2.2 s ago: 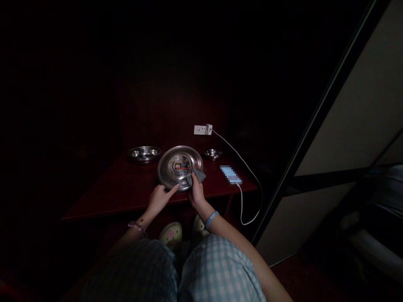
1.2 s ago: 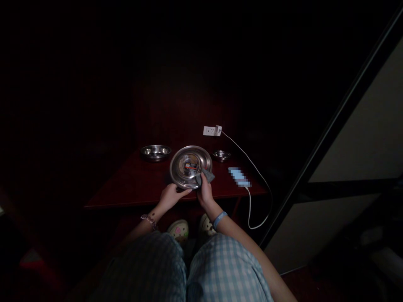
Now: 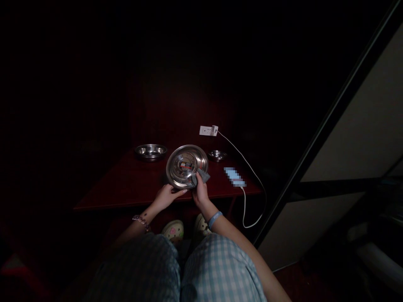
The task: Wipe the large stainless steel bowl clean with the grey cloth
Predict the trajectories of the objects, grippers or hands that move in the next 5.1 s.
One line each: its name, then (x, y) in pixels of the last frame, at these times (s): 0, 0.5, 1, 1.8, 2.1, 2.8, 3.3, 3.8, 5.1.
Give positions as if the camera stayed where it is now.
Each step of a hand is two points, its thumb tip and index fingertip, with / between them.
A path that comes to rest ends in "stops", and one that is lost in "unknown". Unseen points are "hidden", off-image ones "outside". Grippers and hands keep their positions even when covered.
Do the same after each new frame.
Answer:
large stainless steel bowl: (187, 167) (186, 168) (186, 168) (184, 168) (184, 168) (184, 169) (184, 169) (184, 170) (173, 168)
left hand: (187, 191)/(187, 187) (187, 191)/(186, 187) (186, 191)/(186, 190) (181, 182)/(180, 185) unknown

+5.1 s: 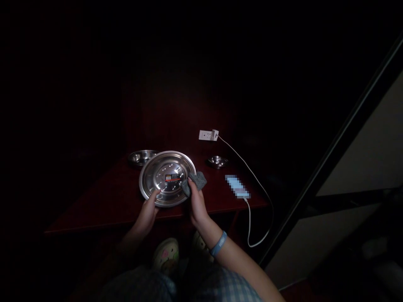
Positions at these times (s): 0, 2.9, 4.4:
large stainless steel bowl: (168, 179) (185, 177) (180, 181)
grey cloth: (195, 182) (193, 194) (208, 174)
left hand: (159, 188)/(164, 185) (178, 187)/(177, 183) (163, 178)/(171, 175)
right hand: (189, 180)/(189, 175) (189, 188)/(188, 186) (199, 176)/(210, 166)

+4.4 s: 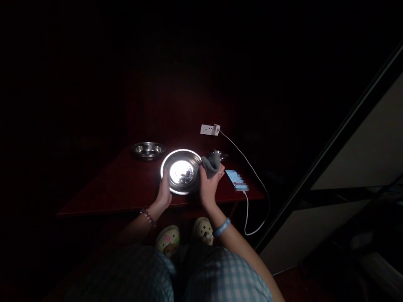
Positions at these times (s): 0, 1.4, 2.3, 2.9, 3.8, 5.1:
large stainless steel bowl: (182, 172) (189, 177) (188, 176) (182, 175) (186, 177) (186, 177)
grey cloth: (210, 165) (176, 184) (187, 169) (175, 185) (187, 184) (175, 190)
right hand: (202, 167)/(212, 158) (180, 190)/(171, 183) (187, 178)/(186, 166) (177, 189)/(175, 183) (188, 185)/(192, 183) (176, 196)/(174, 186)

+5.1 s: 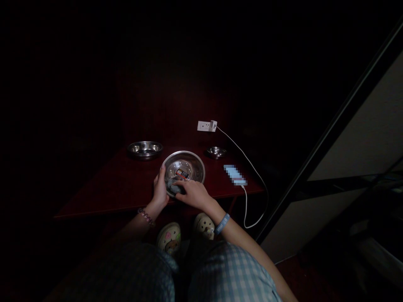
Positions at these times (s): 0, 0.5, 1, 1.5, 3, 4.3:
grey cloth: (174, 187) (186, 184) (186, 184) (185, 184) (175, 184) (191, 178)
right hand: (174, 193)/(172, 184) (185, 187)/(186, 185) (184, 187)/(186, 184) (184, 187)/(185, 184) (175, 189)/(172, 180) (188, 183)/(191, 175)

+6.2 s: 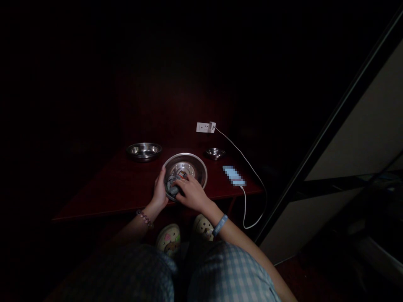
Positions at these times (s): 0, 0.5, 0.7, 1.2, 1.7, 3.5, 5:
grey cloth: (173, 185) (180, 187) (184, 183) (180, 167) (186, 166) (188, 169) (180, 182)
right hand: (177, 193)/(173, 186) (179, 190)/(179, 185) (182, 187)/(184, 182) (182, 179)/(177, 167) (189, 176)/(183, 165) (191, 171)/(192, 162) (184, 181)/(182, 174)

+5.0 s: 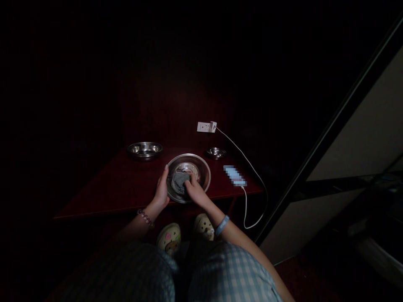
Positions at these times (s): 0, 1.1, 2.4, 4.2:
grey cloth: (181, 181) (175, 187) (173, 187) (185, 165)
right hand: (185, 181)/(183, 174) (175, 193)/(174, 180) (176, 191)/(168, 179) (186, 172)/(186, 163)

